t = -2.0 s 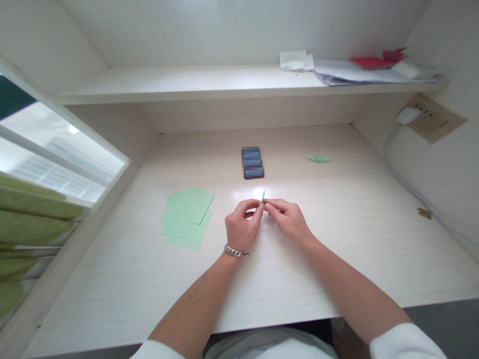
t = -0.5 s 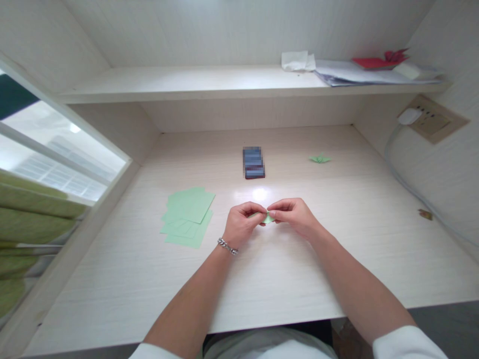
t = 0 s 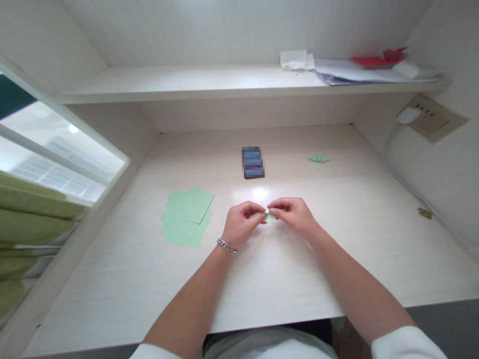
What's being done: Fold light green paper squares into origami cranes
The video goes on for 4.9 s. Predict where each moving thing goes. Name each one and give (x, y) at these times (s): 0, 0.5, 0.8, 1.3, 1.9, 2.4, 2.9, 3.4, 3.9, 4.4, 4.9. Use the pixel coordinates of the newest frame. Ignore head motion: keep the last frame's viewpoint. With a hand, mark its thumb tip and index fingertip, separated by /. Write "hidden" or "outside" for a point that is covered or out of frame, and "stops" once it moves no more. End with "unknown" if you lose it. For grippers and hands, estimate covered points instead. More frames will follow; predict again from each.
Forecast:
light green folded origami paper: (269, 215) (268, 214) (267, 212) (268, 212) (269, 212) (268, 217) (267, 217) (266, 217) (268, 220) (267, 204) (268, 209)
left hand: (268, 215)/(266, 213) (267, 214)/(264, 207) (266, 213)/(262, 206) (268, 215)/(262, 208) (269, 215)/(263, 210) (267, 215)/(259, 207) (266, 213)/(260, 204) (264, 212)/(257, 203) (264, 212)/(257, 202) (272, 214)/(267, 208) (268, 210)/(266, 207)

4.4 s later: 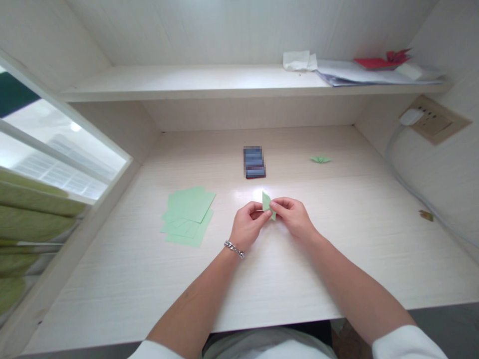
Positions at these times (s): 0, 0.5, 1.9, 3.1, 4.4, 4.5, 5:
light green folded origami paper: (268, 204) (269, 209) (269, 212) (268, 213) stops
right hand: (271, 204)/(270, 205) (271, 207)/(272, 203) (272, 214)/(268, 210) stops

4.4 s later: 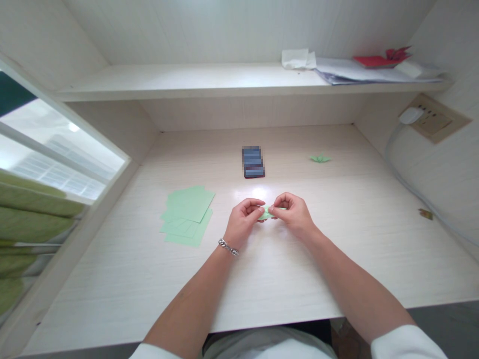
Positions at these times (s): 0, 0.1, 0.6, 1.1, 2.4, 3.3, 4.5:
right hand: (269, 210)/(276, 207) (269, 211)/(275, 207) (268, 212)/(269, 204) (271, 209)/(274, 201) (269, 208)/(269, 209) stops

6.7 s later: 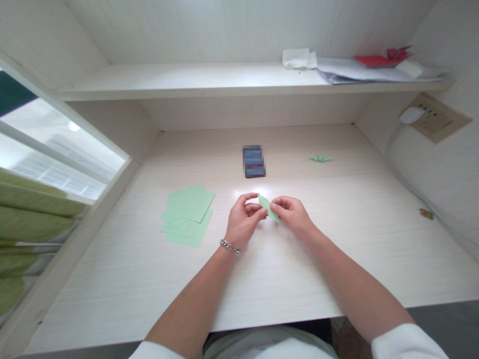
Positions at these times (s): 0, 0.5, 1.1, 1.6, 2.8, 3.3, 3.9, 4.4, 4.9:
light green folded origami paper: (268, 207) (266, 205) (266, 200) (265, 201) (264, 198) (264, 197) (262, 198) (264, 202) (267, 202)
left hand: (268, 212)/(259, 197) (266, 208)/(262, 204) stops
right hand: (271, 206)/(271, 210) (271, 207)/(267, 205) (268, 208)/(268, 206) (268, 207)/(267, 205) (268, 208)/(264, 203) (271, 207)/(266, 204) (271, 208)/(265, 205) (272, 207)/(267, 204) (273, 205)/(268, 199)

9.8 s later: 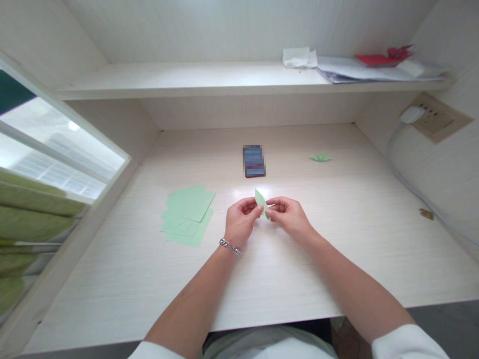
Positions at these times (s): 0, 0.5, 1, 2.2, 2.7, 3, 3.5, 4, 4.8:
light green folded origami paper: (261, 202) (259, 204) (255, 202) (268, 210) (268, 208) (268, 208) (268, 209) (269, 213) (267, 214)
left hand: (265, 207)/(262, 201) (265, 207)/(259, 203) (256, 201)/(247, 196) (272, 214)/(263, 203) (269, 211)/(262, 206) (269, 212)/(261, 204) (269, 213)/(264, 207) stops

